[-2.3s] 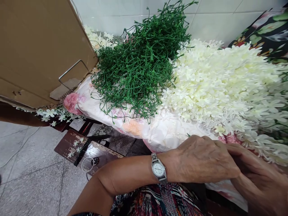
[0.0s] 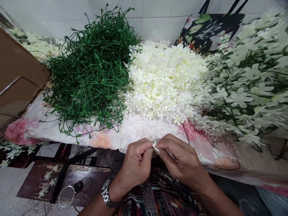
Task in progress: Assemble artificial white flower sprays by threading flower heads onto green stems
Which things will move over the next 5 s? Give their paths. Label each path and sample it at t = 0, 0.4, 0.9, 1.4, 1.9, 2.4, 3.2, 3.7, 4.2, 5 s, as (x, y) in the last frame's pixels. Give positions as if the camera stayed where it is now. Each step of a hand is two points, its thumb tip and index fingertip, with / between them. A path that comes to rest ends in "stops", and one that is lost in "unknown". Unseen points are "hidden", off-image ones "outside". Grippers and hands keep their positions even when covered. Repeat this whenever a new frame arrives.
green stem with white flowers: (155, 147) (152, 154) (153, 152) (155, 153) (153, 152) (152, 151) (150, 152) (137, 150) (135, 141) (127, 149)
left hand: (153, 146)/(150, 161) (152, 155)/(149, 169) (153, 152)/(154, 164) (156, 150)/(150, 166) (154, 149)/(147, 163) (151, 150)/(148, 165) (149, 151)/(147, 169) (142, 156)/(140, 158) (145, 150)/(136, 144) (146, 145)/(145, 147)
right hand: (159, 150)/(157, 154) (168, 160)/(164, 155) (164, 156)/(155, 148) (160, 151)/(155, 155) (159, 150)/(155, 156) (160, 153)/(156, 151) (155, 150)/(154, 156) (160, 148)/(153, 146) (154, 161)/(142, 160) (154, 148)/(142, 147)

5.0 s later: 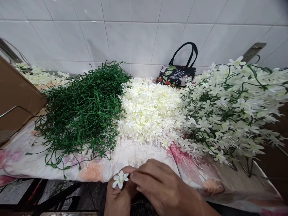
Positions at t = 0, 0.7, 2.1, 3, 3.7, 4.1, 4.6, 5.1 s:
green stem with white flowers: (121, 179) (122, 166) (125, 163) (132, 185) (127, 177) (134, 186) (128, 185) (125, 182)
white flower head: hidden hidden (141, 163) (147, 169) (145, 175) (144, 174) (144, 174) (149, 173)
left hand: (138, 173)/(138, 176) (137, 161)/(137, 162) (138, 159)/(135, 161) (140, 171)/(145, 172) (141, 172)/(144, 174) (137, 178)/(145, 181) (142, 174)/(147, 180) (139, 176)/(149, 170)
right hand: (145, 176)/(135, 175) (165, 134)/(161, 135) (173, 136)/(173, 143) (154, 167)/(154, 177) (152, 172)/(151, 180) (152, 172)/(149, 180) (148, 175)/(144, 176) (152, 173)/(149, 175)

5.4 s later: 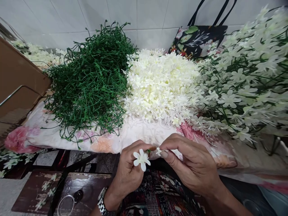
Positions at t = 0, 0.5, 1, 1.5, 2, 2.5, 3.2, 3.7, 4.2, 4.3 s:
green stem with white flowers: (142, 159) (147, 164) (143, 159) (143, 154) (136, 153) (142, 156) (139, 154) (137, 149) (133, 149) (133, 150)
white flower head: (158, 152) (153, 151) (151, 151) (148, 147) (150, 150) (152, 149) (150, 149) (149, 145) (148, 147) (149, 148)
left hand: (148, 152)/(159, 154) (148, 158)/(150, 170) (149, 151)/(141, 165) (149, 149)/(143, 162) (150, 150)/(145, 162) (150, 150)/(141, 163) (148, 150)/(145, 159) (145, 146)/(148, 153) (145, 145)/(147, 150) (145, 146)/(147, 150)
right hand: (163, 151)/(161, 155) (160, 152)/(156, 155) (160, 148)/(156, 155) (156, 145)/(151, 151) (160, 155)/(155, 139) (159, 149)/(155, 154) (156, 147)/(151, 152) (156, 144)/(151, 149) (156, 147)/(151, 148) (156, 148)/(151, 150)

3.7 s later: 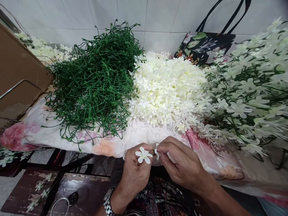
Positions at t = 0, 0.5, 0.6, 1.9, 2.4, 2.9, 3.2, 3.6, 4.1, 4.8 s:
white flower head: hidden hidden hidden hidden hidden hidden hidden hidden (165, 137) (156, 140)

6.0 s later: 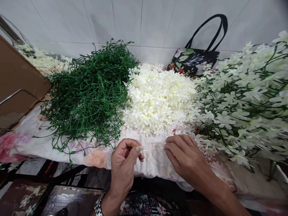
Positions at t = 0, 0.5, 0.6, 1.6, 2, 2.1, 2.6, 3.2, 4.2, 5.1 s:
white flower head: (142, 149) (147, 156) (148, 157) (151, 167) (152, 171) (155, 166) (156, 159) (171, 159) (165, 166) (167, 164)
branched green plastic stem: hidden hidden hidden hidden hidden hidden hidden (148, 151) (157, 161) (152, 142)
thin curved green stem: hidden hidden hidden hidden hidden hidden hidden (150, 134) (149, 140) (149, 140)
left hand: (140, 145)/(138, 149) (141, 153)/(143, 156) (142, 155)/(145, 157) (150, 162)/(153, 169) (148, 165)/(150, 168) (134, 155)/(140, 157) (113, 129)/(118, 133) (132, 152)/(143, 153) (146, 155)/(153, 163) (151, 147)/(152, 155)
right hand: (169, 147)/(166, 153) (155, 156)/(152, 163) (155, 156)/(153, 164) (156, 165)/(152, 169) (158, 169)/(154, 170) (161, 164)/(158, 167) (161, 158)/(159, 162) (170, 157)/(168, 160) (168, 162)/(165, 165) (172, 161)/(169, 166)

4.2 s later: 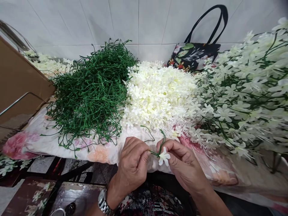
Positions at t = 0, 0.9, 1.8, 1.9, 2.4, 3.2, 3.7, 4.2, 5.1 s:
white flower head: (164, 158) (166, 157) (155, 168) (152, 170) (146, 171) (147, 170) (147, 170) (145, 163) (145, 163)
branched green plastic stem: (156, 154) (152, 137) (132, 156) (132, 159) (141, 171) (142, 168) (143, 167) (142, 161) (141, 163)
left hand: (146, 149)/(152, 156) (151, 143)/(152, 150) (126, 161)/(129, 160) (127, 163)/(129, 163) (137, 172)/(138, 176) (140, 168)/(143, 174) (141, 167)/(147, 174) (141, 161)/(145, 170) (140, 162)/(143, 167)
right hand: (166, 154)/(164, 157) (171, 154)/(169, 159) (158, 163)/(158, 170) (155, 164)/(155, 170) (150, 166)/(150, 174) (151, 166)/(148, 170) (152, 166)/(150, 172) (147, 159)/(147, 165) (150, 163)/(145, 167)

